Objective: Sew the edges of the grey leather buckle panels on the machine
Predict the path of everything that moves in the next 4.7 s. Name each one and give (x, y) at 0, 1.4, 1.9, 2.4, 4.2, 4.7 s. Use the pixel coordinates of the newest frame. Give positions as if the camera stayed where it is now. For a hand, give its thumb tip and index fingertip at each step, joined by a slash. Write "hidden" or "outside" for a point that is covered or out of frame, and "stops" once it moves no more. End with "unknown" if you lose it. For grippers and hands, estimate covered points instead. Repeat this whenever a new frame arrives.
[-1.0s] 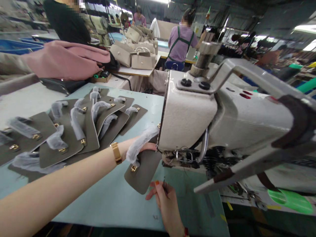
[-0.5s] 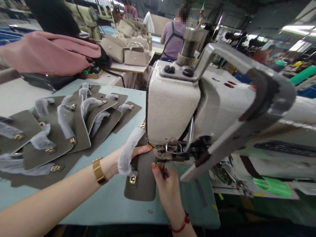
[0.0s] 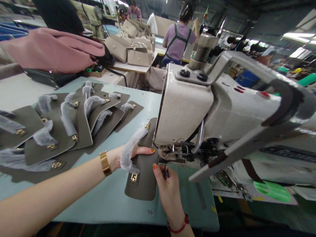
grey leather buckle panel: (143, 160) (150, 161) (153, 168) (154, 168) (147, 153) (141, 152)
small dark thread snips: (165, 172) (171, 170) (181, 164) (183, 164) (170, 169) (168, 176)
right hand: (156, 165)/(153, 176) (160, 166)/(164, 178) (169, 162)/(169, 169) (171, 161)/(173, 172) (160, 164)/(158, 163) (158, 167)/(154, 184)

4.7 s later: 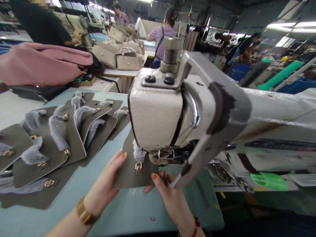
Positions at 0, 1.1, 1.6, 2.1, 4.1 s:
grey leather buckle panel: (136, 158) (136, 160) (137, 155) (135, 152) (130, 164)
small dark thread snips: (165, 178) (168, 184) (167, 179) (167, 170) hidden
left hand: (132, 153)/(136, 151) (146, 178)/(147, 194) (147, 174)/(148, 185) (147, 163)/(145, 175) (120, 185)/(121, 168)
right hand: (153, 171)/(152, 188) (155, 177)/(153, 193) (155, 171)/(153, 187) (155, 164)/(151, 177) unknown

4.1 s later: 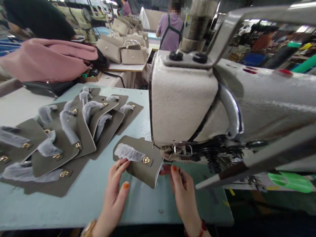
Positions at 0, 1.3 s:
grey leather buckle panel: (138, 160) (125, 166)
left hand: (129, 180)/(130, 164) (154, 169)/(157, 152)

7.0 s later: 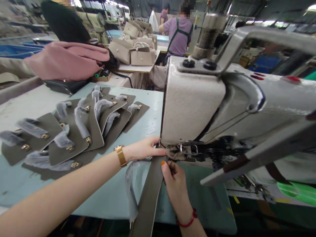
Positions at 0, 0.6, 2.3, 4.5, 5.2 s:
grey leather buckle panel: (147, 194) (159, 195) (149, 185) (139, 145) (139, 145)
grey leather buckle panel: (89, 124) (89, 124) (89, 124) outside outside
small dark thread snips: (172, 169) (179, 170) hidden (239, 228) (243, 225)
left hand: (170, 153)/(171, 149) (160, 148)/(159, 150) (152, 151)/(157, 145) unknown
right hand: (164, 163)/(166, 175) (167, 166)/(174, 178) unknown

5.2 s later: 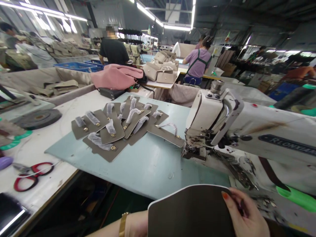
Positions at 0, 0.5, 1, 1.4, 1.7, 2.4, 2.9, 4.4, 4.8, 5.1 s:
grey leather buckle panel: (190, 214) (153, 173) (159, 163) (172, 141) (176, 134) (177, 133) (177, 133) (174, 131) (170, 129) (168, 129)
small dark thread snips: (241, 207) (211, 201) (182, 195) (188, 165) (190, 159) (191, 160) (191, 159) (182, 179) stops
left hand: (180, 214)/(186, 225) (153, 177)/(157, 174) (165, 169)/(169, 169) (177, 144)/(177, 146) (183, 137)/(181, 138) (187, 136)/(184, 133) (182, 149)/(181, 153) (183, 144)/(178, 147) unknown
right hand: (225, 193)/(226, 192) (165, 216)/(161, 196) (170, 186)/(166, 201) (180, 159)/(179, 171) (184, 153)/(183, 165) (184, 152)/(183, 164) (185, 152)/(183, 164) (176, 173)/(175, 182) stops

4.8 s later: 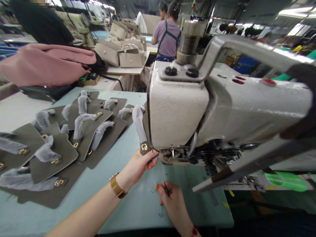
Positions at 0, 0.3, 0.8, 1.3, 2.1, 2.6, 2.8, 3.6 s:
grey leather buckle panel: (129, 115) (129, 115) (129, 115) (129, 115) (149, 129) (76, 146) (75, 164) hidden
grey leather buckle panel: (143, 131) (139, 130) (132, 144) (140, 163) stops
small dark thread snips: (167, 190) (168, 189) (172, 188) (182, 185) (174, 185) (167, 185) (154, 160) hidden
right hand: (159, 185)/(159, 196) (159, 184)/(159, 195) (163, 182)/(163, 193) (172, 181)/(169, 187) unknown

